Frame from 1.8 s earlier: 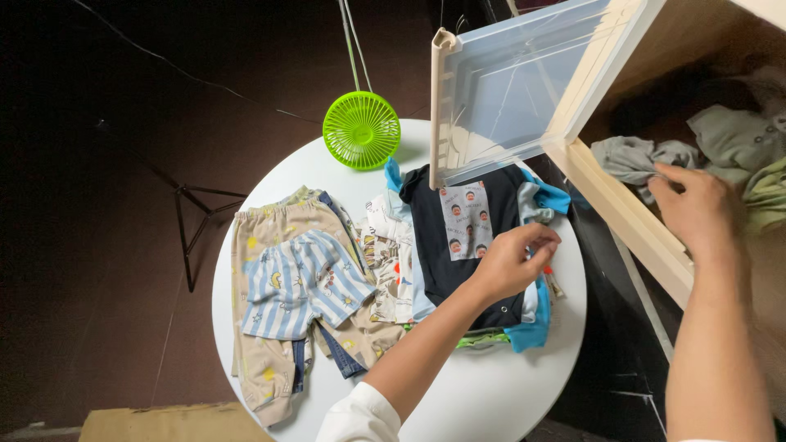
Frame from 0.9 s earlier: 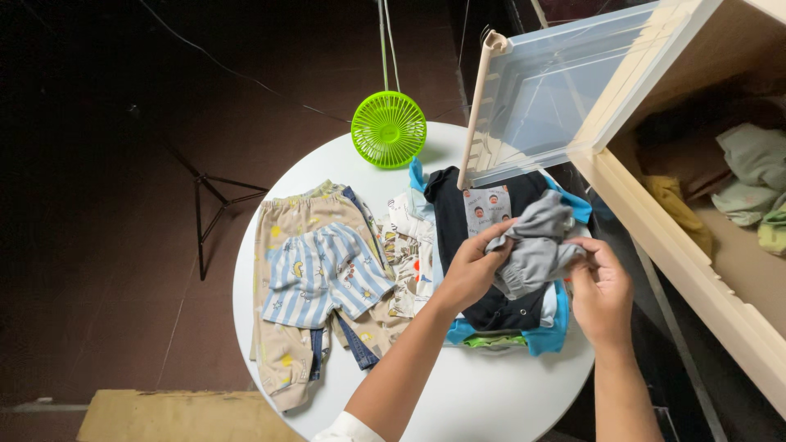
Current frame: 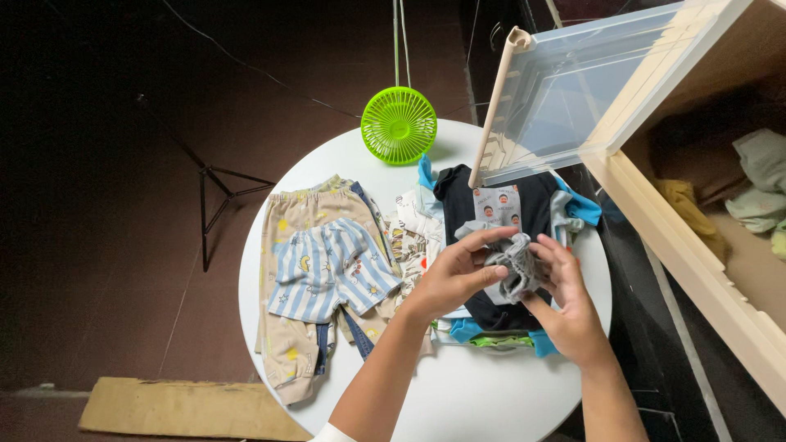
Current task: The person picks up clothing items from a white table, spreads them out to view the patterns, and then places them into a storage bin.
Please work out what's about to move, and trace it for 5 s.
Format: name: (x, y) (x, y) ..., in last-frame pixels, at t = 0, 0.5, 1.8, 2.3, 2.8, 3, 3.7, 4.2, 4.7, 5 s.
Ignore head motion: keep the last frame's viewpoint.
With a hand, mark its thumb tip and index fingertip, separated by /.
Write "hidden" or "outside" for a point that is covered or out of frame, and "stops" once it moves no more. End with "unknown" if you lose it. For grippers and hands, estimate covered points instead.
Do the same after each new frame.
grey baby shorts: (511, 266) (512, 285) (488, 341) (379, 320) (335, 273) (337, 276) (328, 278) stops
mint green printed baby pants: (761, 172) (761, 172) (761, 172) (761, 172) (761, 172) (761, 172) (761, 172) (740, 164) (746, 227) (757, 205)
brown baby pants: hidden hidden hidden hidden hidden hidden (757, 107) (757, 107) (701, 171) (719, 192)
lime green patterned garment: (780, 243) (780, 243) (780, 243) (780, 243) (780, 243) (780, 243) (780, 243) outside (782, 298) outside
left hand: (506, 274)/(515, 232) (482, 254)/(467, 256) (438, 287)/(451, 290) (319, 293)/(334, 286) (322, 259)/(303, 241) (328, 266)/(308, 245) (591, 231)/(614, 220) (574, 244)/(587, 237) (584, 249)/(597, 241) (616, 251)/(625, 240)
right hand: (522, 295)/(537, 245) (551, 278)/(556, 282) (527, 346)/(512, 322) (427, 291)/(413, 290) (361, 271)/(359, 245) (365, 286)/(359, 262) (670, 157)/(687, 146) (724, 203)/(736, 172) (782, 202)/outside (760, 209)/(777, 211)

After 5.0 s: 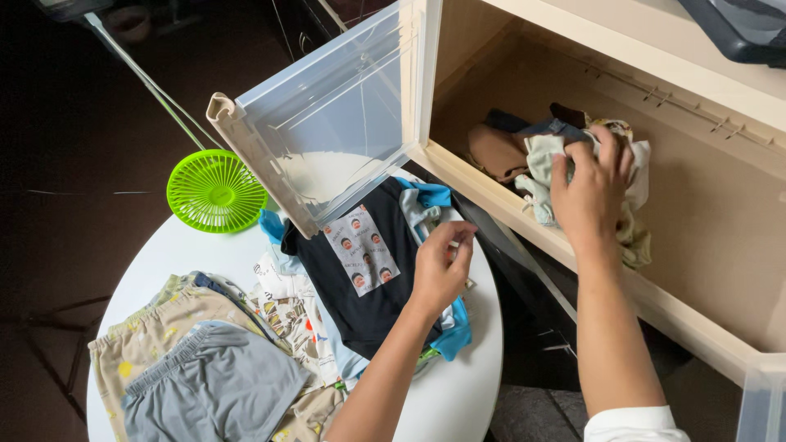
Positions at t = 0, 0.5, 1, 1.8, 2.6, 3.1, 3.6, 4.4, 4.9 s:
mint green printed baby pants: (545, 169) (454, 256) (352, 313) (317, 379) (332, 406) (312, 378) (344, 351) (325, 368) (299, 385)
left hand: (470, 239)/(473, 227) (421, 239)/(429, 231) (319, 288)/(335, 277) (247, 317)/(234, 300) (301, 328)/(263, 301) (327, 325)/(326, 312) (355, 358)/(358, 329) outside (339, 375)/(325, 360)
right hand: (558, 159)/(570, 157) (477, 274)/(483, 235) (412, 274)/(405, 254) (410, 291)/(400, 281) (415, 307)/(402, 255) (385, 368)/(389, 271) (401, 308)/(392, 297) (384, 329)/(373, 305) (390, 332)/(372, 317)

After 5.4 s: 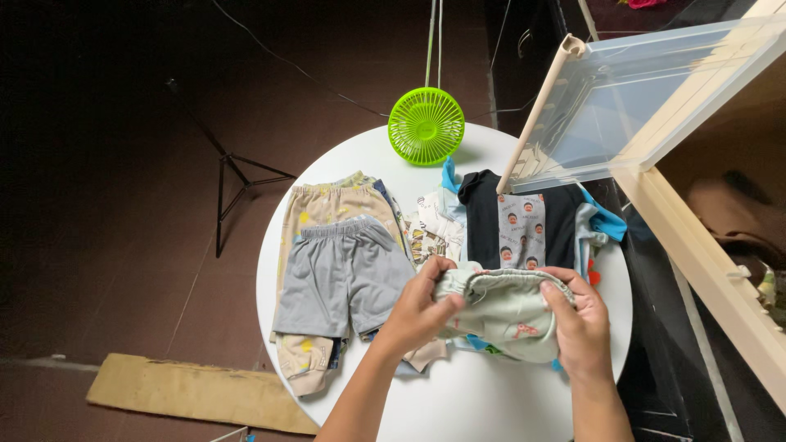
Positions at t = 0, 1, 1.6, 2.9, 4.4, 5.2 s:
mint green printed baby pants: (506, 309) (403, 275) (396, 290) (346, 292) (359, 251) (355, 246)
left hand: (462, 297)/(454, 278) (316, 234)/(330, 226) (317, 256)/(347, 247) (262, 260)/(278, 253) (349, 256)/(329, 232) (450, 250)/(454, 232)
right hand: (546, 284)/(541, 272) (474, 233)/(455, 228) (452, 237)/(433, 237) (409, 226)/(398, 230) (387, 284)/(392, 250) (483, 253)/(481, 248)

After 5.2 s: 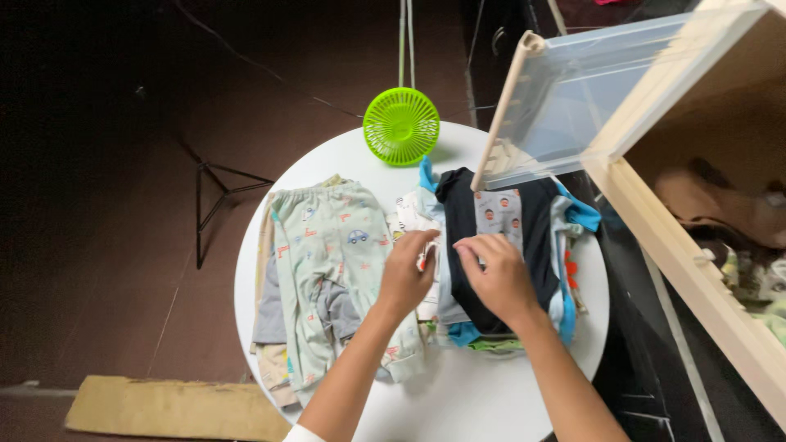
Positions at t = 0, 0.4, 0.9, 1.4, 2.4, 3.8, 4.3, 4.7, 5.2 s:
brown baby pants: (718, 203) (728, 194) (724, 189) (683, 211) (519, 268) (463, 292) (468, 298) (452, 299) (436, 298)
left hand: (430, 252)/(433, 233) (611, 251)/(624, 240) (645, 227)/(642, 196) (608, 222)/(617, 214) (519, 232)/(533, 224) (425, 246)/(438, 249) (408, 249)/(415, 251) (389, 244)/(391, 247) (378, 265)/(378, 256)
right hand: (462, 252)/(461, 247) (701, 225)/(708, 218) (757, 217)/(757, 206) (689, 246)/(656, 239) (558, 294)/(532, 298) (545, 266)/(533, 256) (548, 260)/(533, 262) (510, 284)/(492, 277) (495, 268)/(479, 255)

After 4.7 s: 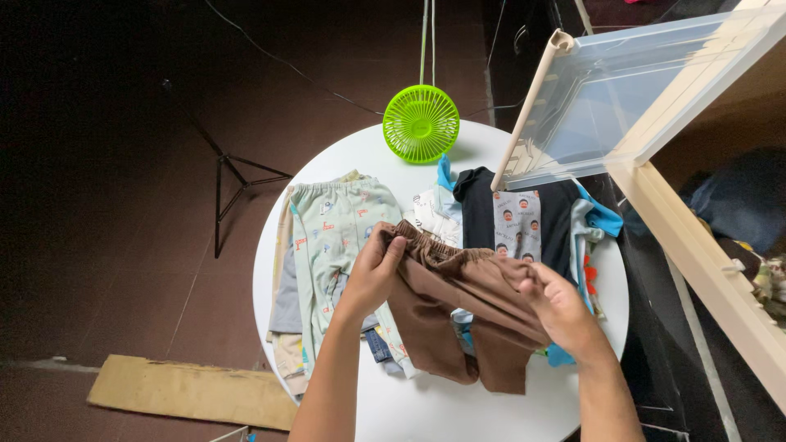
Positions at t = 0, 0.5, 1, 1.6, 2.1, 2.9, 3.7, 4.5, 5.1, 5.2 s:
brown baby pants: (464, 295) (449, 293) (357, 298) (363, 288) (359, 252) (348, 235) stops
blue denim shorts: (741, 199) (741, 199) (741, 199) (741, 199) (741, 199) (741, 199) (741, 199) (734, 188) (727, 218) (711, 221)
left hand: (402, 239)/(404, 241) (391, 259)/(391, 250) (289, 268)/(303, 251) (297, 261)/(307, 255) (296, 203)/(297, 197) (333, 255)/(303, 234) (420, 250)/(423, 231) (628, 247)/(640, 246) (654, 235)/(647, 200) (645, 229)/(645, 209)
right hand: (522, 284)/(504, 277) (508, 267)/(491, 254) (414, 272)/(399, 239) (413, 232)/(404, 229) (398, 193)/(395, 193) (375, 276)/(382, 240) (445, 254)/(442, 248) (741, 218)/(761, 221) (765, 232)/(778, 219) (761, 247)/(773, 216)

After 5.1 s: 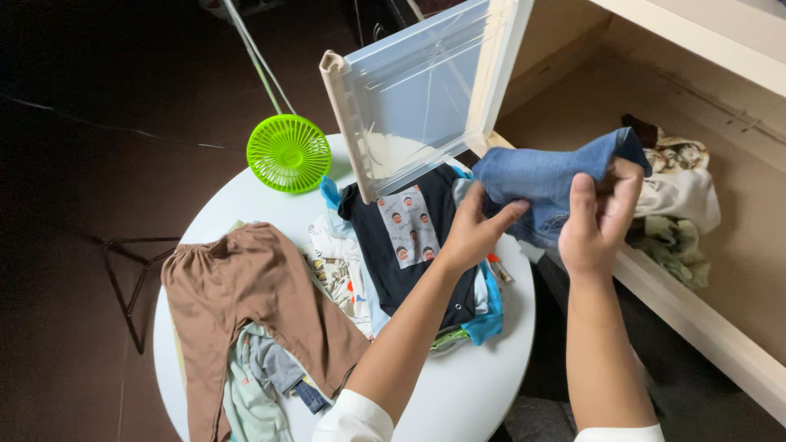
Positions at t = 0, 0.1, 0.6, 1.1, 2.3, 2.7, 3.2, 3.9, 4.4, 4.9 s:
blue denim shorts: (553, 182) (541, 188) (470, 229) (443, 316) (370, 304) (364, 316) (392, 299) (353, 262) (277, 330) (266, 355)
left hand: (520, 205)/(506, 174) (510, 202)/(507, 183) (468, 244)/(419, 203) (408, 276)/(413, 255) (344, 283)/(355, 264) (353, 280)/(362, 261) (348, 274)/(357, 271) (351, 284)/(361, 274) (206, 324)/(225, 308) (200, 366)/(225, 340)
right hand: (589, 182)/(596, 168) (589, 196)/(590, 167) (491, 231)/(506, 184) (468, 265)/(468, 238) (416, 333)/(399, 273) (386, 314)/(384, 272) (432, 265)/(428, 245) (399, 270)/(404, 246) (353, 283)/(333, 276) (329, 304)/(310, 311)

